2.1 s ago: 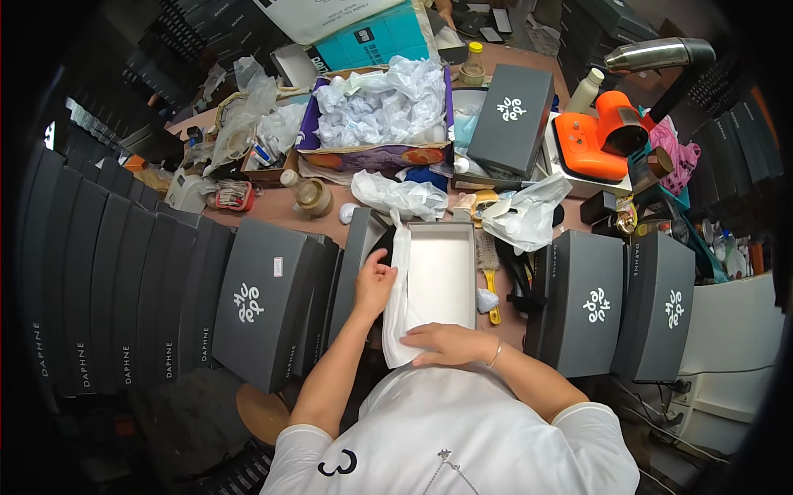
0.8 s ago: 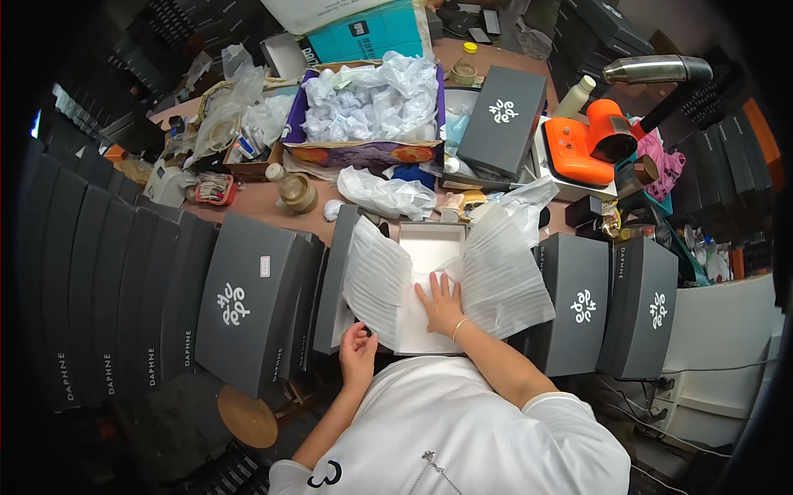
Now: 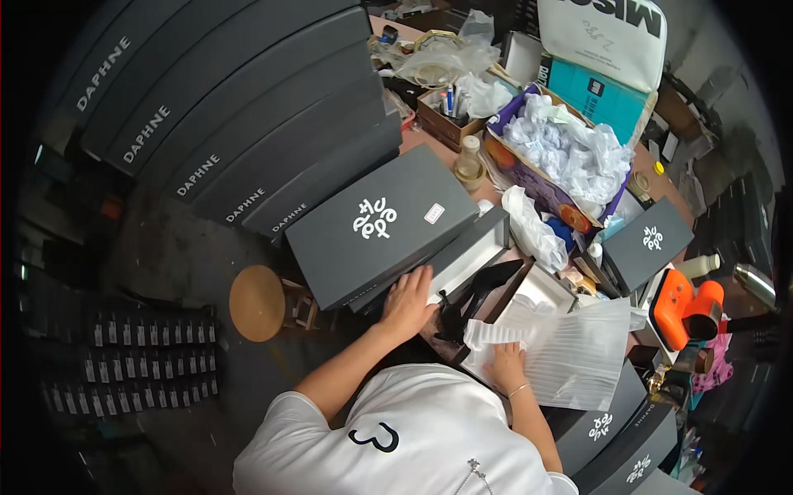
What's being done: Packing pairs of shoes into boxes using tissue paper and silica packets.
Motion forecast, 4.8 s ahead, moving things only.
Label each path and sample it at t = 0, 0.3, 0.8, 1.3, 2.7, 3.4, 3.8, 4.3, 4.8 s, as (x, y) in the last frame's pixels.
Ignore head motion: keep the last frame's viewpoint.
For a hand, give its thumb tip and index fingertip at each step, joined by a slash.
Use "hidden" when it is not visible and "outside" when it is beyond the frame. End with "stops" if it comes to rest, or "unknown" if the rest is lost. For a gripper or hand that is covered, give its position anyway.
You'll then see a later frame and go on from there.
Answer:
white ribbed foam wrapping sheet: (545, 346) (558, 352) (542, 321) (545, 309) (550, 331) (490, 336) (499, 345) (556, 351) (556, 351)
open shoebox with white interior: (518, 319) (521, 324) (496, 324) hidden (526, 317) stops
black pointed high-heel shoe: (572, 359) (572, 359) (572, 359) (572, 359) (572, 359) (572, 359) (583, 365) (507, 329) (505, 324)
black pointed high-heel shoe: (471, 297) (471, 297) (471, 297) (470, 275) (482, 287) stops
left hand: (441, 308)/(436, 273) (451, 300)/(450, 264) (468, 306)/(466, 281) (487, 280)/(485, 277) (504, 346)/(520, 329) (450, 346)/(452, 342) (457, 348)/(464, 342) (504, 300)/(516, 322) (498, 286)/(517, 317)
right hand: (485, 367)/(497, 336) (500, 347)/(504, 332) (480, 337)/(489, 313) (502, 332)/(504, 312) (578, 346)/(609, 331) (499, 358)/(523, 346) (566, 388)/(577, 378) (520, 390)/(530, 369) (585, 296)/(588, 295)

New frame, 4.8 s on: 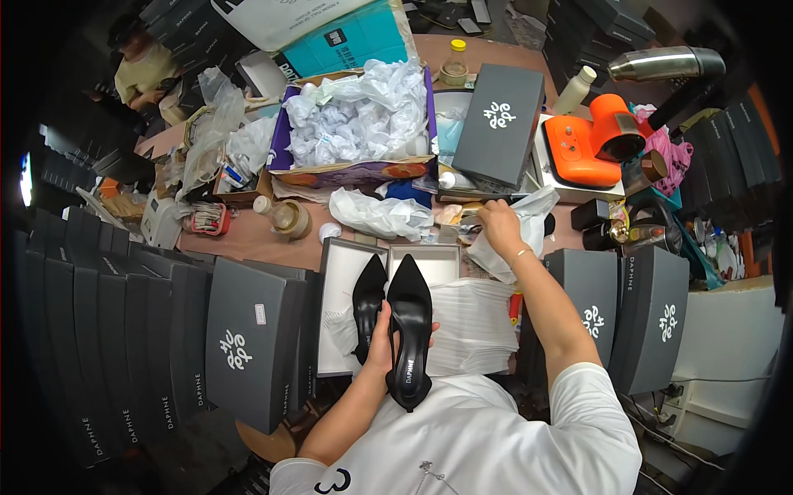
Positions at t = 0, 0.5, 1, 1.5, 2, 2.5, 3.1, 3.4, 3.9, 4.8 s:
white ribbed foam wrapping sheet: (461, 324) (461, 324) (461, 324) (461, 324) (462, 343) (473, 324) stops
black pointed high-heel shoe: (409, 328) (416, 323) (428, 328) (427, 334) (422, 323) (424, 308) stops
black pointed high-heel shoe: (368, 303) (368, 303) (368, 303) (368, 303) (368, 303) (367, 310) (356, 318) (376, 313) (409, 321) (379, 316)
white oval toe insert: hidden (465, 240) (432, 325) (424, 309) (423, 307) (422, 295) stops
white oval toe insert: hidden hidden hidden hidden hidden hidden hidden (451, 244) (404, 300) (379, 300)
small white paper ball: (486, 309) (486, 309) (486, 309) (486, 309) (486, 309) (470, 309) (475, 238) (516, 228) stops
left hand: (379, 300)/(423, 305) (390, 296)/(431, 305) (388, 305)/(424, 304) (402, 308)/(435, 314) (417, 304)/(434, 321) (367, 316)/(351, 302) (351, 326)/(336, 306) (372, 321)/(392, 308) (380, 316)/(420, 318) (376, 328)/(357, 310)
right hand: (480, 222)/(483, 219) (482, 228)/(492, 232) (430, 349)/(424, 337) (428, 318)/(424, 307) (477, 327)/(480, 317) (468, 320)/(474, 303) (469, 250)/(474, 221) (456, 244)/(464, 245) (401, 311)/(404, 305) (337, 235)/(328, 231)

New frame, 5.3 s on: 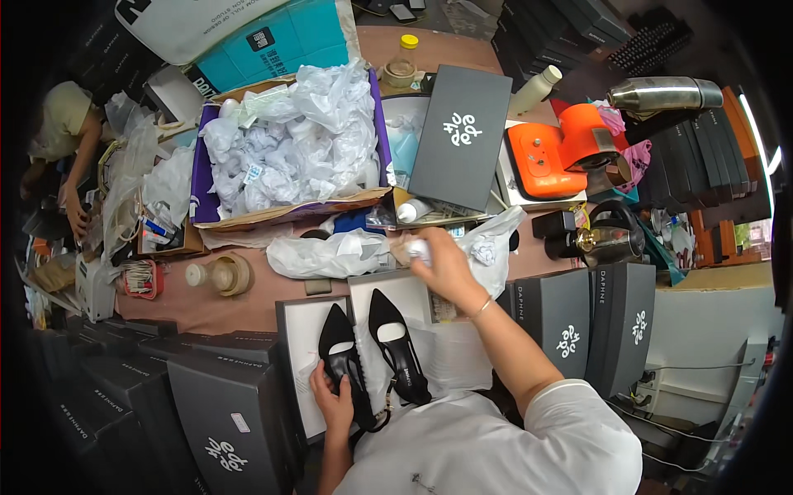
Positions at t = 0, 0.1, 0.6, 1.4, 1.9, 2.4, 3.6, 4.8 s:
white oval toe insert: hidden hidden hidden (464, 285) (439, 263) (335, 250) (285, 260) (285, 260)
small white paper ball: (418, 251) (468, 245) (425, 252) (527, 266) (484, 279) (434, 254) hidden hidden
small white paper ball: (483, 251) (471, 249) (433, 251) hidden hidden hidden hidden hidden
creased white paper sheet: (489, 254) (489, 254) (489, 254) (522, 242) (498, 247) (454, 232) hidden (443, 274)
translucent white tissue sheet: (330, 254) (330, 254) (330, 254) (330, 254) (330, 254) (330, 254) (372, 252) (378, 299)
left hand: (345, 377)/(321, 360) (343, 378)/(319, 361) (366, 352)/(360, 335) (450, 303)/(458, 293) (468, 297)/(469, 282) (336, 259)/(336, 255) (346, 273)/(297, 235) (363, 317)/(362, 301)
right hand: (418, 258)/(423, 237) (469, 257)/(476, 239) (429, 259)/(422, 233) (522, 261)/(526, 251) (487, 284)/(486, 273) (423, 262)/(424, 245) (389, 191)/(388, 191) (435, 276)/(429, 289)

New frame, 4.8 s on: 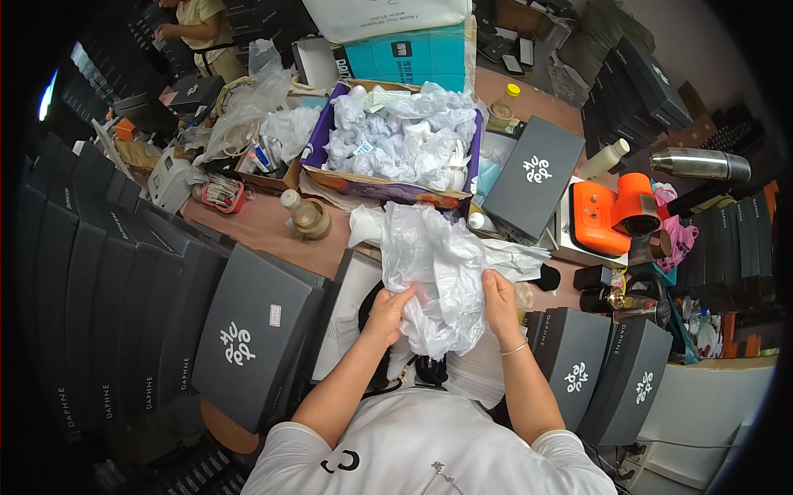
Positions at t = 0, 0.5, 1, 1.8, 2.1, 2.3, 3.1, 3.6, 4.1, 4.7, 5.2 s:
translucent white tissue sheet: (431, 278) (410, 289) (402, 278) (392, 243) (384, 245) (396, 230) (413, 271) stops
crumpled white tissue paper: hidden hidden hidden (452, 99) (489, 197) (441, 300) (435, 321) (440, 321) (434, 324) (442, 352) (423, 355)
left hand: (414, 288)/(416, 277) (403, 286)/(398, 272) (358, 279)/(374, 273) (363, 276)/(372, 268) (359, 276)/(378, 265) (417, 290)/(416, 270) (427, 338)/(431, 316) (436, 365)/(441, 345) (434, 333)/(432, 304) (434, 335)/(446, 311) (412, 334)/(430, 324)
right hand: (484, 271)/(476, 283) (446, 311)/(457, 279) (533, 255)/(528, 240) (464, 124)/(468, 121) (498, 170)/(491, 176) (430, 278)/(432, 277) (442, 309)/(456, 278) (449, 296)/(448, 286) (458, 292)/(461, 275) (454, 338)/(452, 315) (452, 362)/(430, 343)

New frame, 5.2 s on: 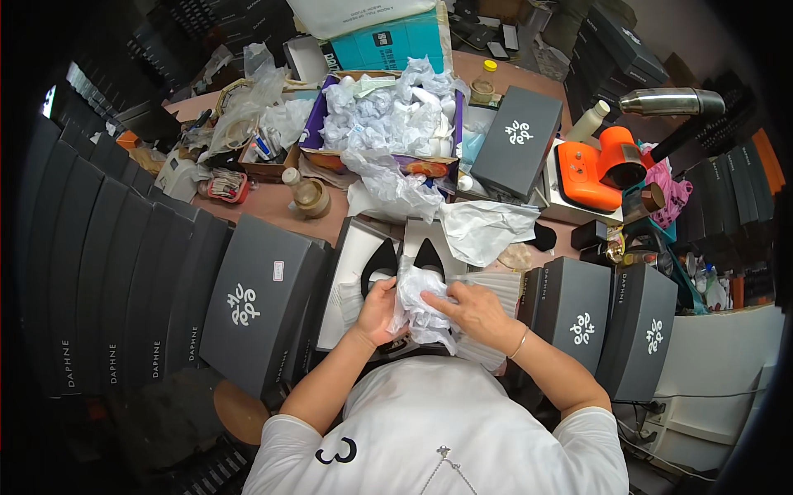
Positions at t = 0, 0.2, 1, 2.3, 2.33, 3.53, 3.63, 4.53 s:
black pointed high-heel shoe: (429, 270) (429, 270) (429, 270) (429, 270) (429, 270) (425, 292) (424, 292) (434, 291)
crumpled white tissue paper: (423, 308) (429, 316) (420, 329) (424, 314) (426, 314) (419, 280) (419, 275) (430, 271)
left hand: (410, 286)/(427, 278) (424, 315)/(431, 291) (412, 328)/(429, 309) (416, 327)/(415, 304) (420, 328)/(419, 303) (443, 323)/(413, 298) (440, 321)/(415, 303) (406, 294)/(384, 279)
right hand: (452, 315)/(428, 295) (453, 318)/(443, 276) (439, 342)/(427, 291) (418, 334)/(434, 288) (421, 331)/(436, 288) (426, 289)/(425, 279) (423, 283)/(422, 272) (425, 277)/(432, 242)

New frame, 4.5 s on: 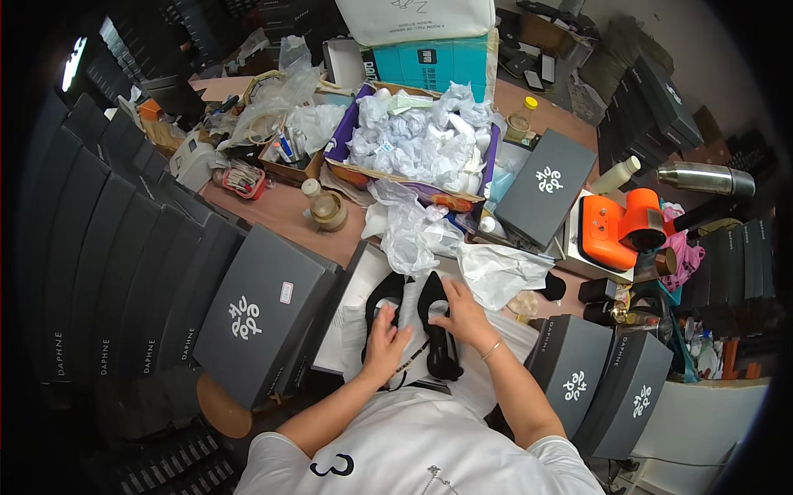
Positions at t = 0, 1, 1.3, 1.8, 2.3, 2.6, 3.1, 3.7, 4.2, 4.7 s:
black pointed high-heel shoe: (437, 325) (443, 354) (443, 354) (443, 354) (443, 354) (443, 354) (443, 354) (443, 354) hidden hidden
translucent white tissue sheet: (411, 233) (406, 244) (407, 228) (407, 228) (407, 228) (407, 228) (403, 224) (415, 263) (451, 272) (438, 264)
crumpled white tissue paper: hidden (486, 122) (431, 203) (423, 282) (427, 307) (450, 294) (439, 302) (432, 284) (440, 320) (442, 332)
left hand: (410, 328)/(390, 307) (402, 284)/(385, 259) (423, 232)/(416, 214) (403, 254)/(422, 262) (395, 297)/(400, 289) (392, 291)/(395, 282) (411, 256)/(390, 225) (411, 283)/(413, 257) (442, 317)/(443, 298) (432, 314)/(430, 293)
right hand: (431, 312)/(443, 278) (480, 140)/(484, 135) (439, 229)/(441, 217) (433, 286)/(437, 256) (483, 269)/(475, 273) (522, 254)/(516, 252) (441, 311)/(445, 287) (431, 284)/(439, 263) (446, 320)/(455, 294) (447, 335)/(447, 319)

